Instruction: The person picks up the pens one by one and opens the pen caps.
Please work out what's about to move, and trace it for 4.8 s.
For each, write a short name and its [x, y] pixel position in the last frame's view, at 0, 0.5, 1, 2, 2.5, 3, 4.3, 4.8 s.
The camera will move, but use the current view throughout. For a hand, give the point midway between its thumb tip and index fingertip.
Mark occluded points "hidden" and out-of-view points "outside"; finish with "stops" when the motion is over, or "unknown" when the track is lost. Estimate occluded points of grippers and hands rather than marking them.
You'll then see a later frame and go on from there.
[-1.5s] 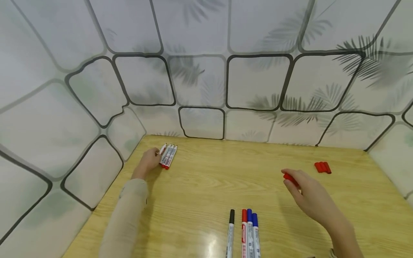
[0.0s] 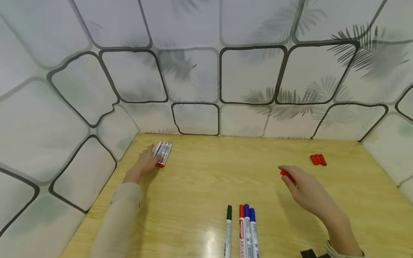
red marker cap: [285, 173] [290, 170] [325, 161] stops
left hand: [157, 149] [157, 149] [155, 151] [162, 163] [165, 162] [168, 162] [187, 163] [207, 174]
right hand: [279, 173] [287, 168] [321, 162] [329, 161] [329, 159] [330, 159] [291, 160] [276, 164]

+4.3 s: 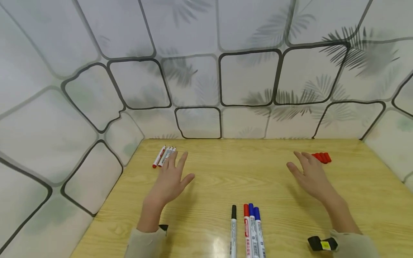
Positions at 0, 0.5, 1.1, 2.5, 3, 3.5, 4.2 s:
white marker with black tip: [234, 235] [234, 235] [234, 235] [214, 240] [224, 199] [233, 189] [237, 193]
black marker cap: [234, 212] [234, 212] [234, 212] [224, 202] [228, 195] [239, 187] [244, 194]
left hand: [190, 163] [210, 173] [227, 199] [226, 218] [220, 200] [229, 189] [230, 191]
right hand: [291, 157] [277, 161] [272, 166] [271, 169] [268, 169] [243, 184] [238, 193]

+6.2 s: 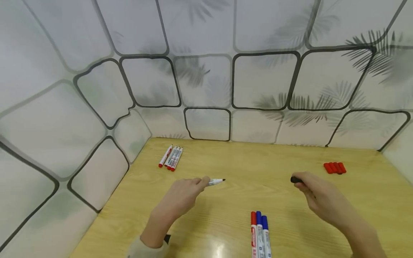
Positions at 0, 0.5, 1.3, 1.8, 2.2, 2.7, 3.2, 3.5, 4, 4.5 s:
white marker with black tip: hidden [215, 177] [210, 170] [201, 166] [194, 163] [190, 162] [174, 152] [169, 151] [158, 145] [159, 148]

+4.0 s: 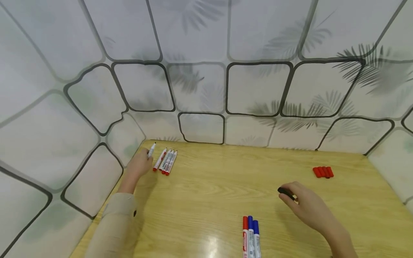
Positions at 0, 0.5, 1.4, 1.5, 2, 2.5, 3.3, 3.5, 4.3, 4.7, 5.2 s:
white marker with black tip: [152, 150] [153, 152] [161, 154] [162, 153] [162, 153] [161, 153] [159, 154] [158, 160] stops
black marker cap: [285, 192] [284, 192] [285, 193] [285, 193] [284, 193] [286, 193] [285, 194] [283, 194] [292, 193] [297, 186] [298, 185]
left hand: [150, 155] [152, 154] [158, 157] [158, 157] [158, 157] [158, 157] [157, 153] [158, 156] [170, 173] [177, 178] [194, 195]
right hand: [277, 194] [276, 195] [277, 194] [277, 194] [278, 194] [278, 194] [277, 196] [276, 196] [282, 194] [290, 187] [293, 186]

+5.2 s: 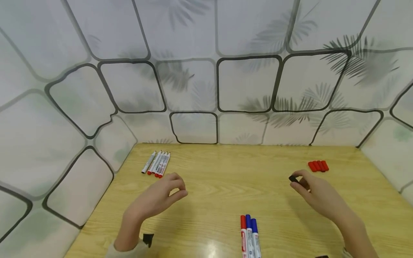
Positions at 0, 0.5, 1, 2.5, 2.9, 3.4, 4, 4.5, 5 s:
black marker cap: [294, 179] [298, 174] [303, 175] [332, 164] [330, 163] [328, 162] [328, 162] [330, 167] [330, 167]
left hand: [188, 195] [188, 190] [195, 185] [203, 191] [201, 193] [201, 195] [199, 194] [202, 186] [209, 186]
right hand: [289, 181] [295, 175] [300, 176] [332, 166] [332, 164] [332, 162] [330, 166] [299, 169] [264, 185]

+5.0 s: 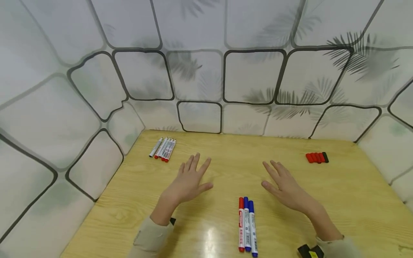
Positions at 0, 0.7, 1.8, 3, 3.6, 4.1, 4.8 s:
right hand: [263, 172] [259, 176] [262, 178] [265, 176] [263, 179] stops

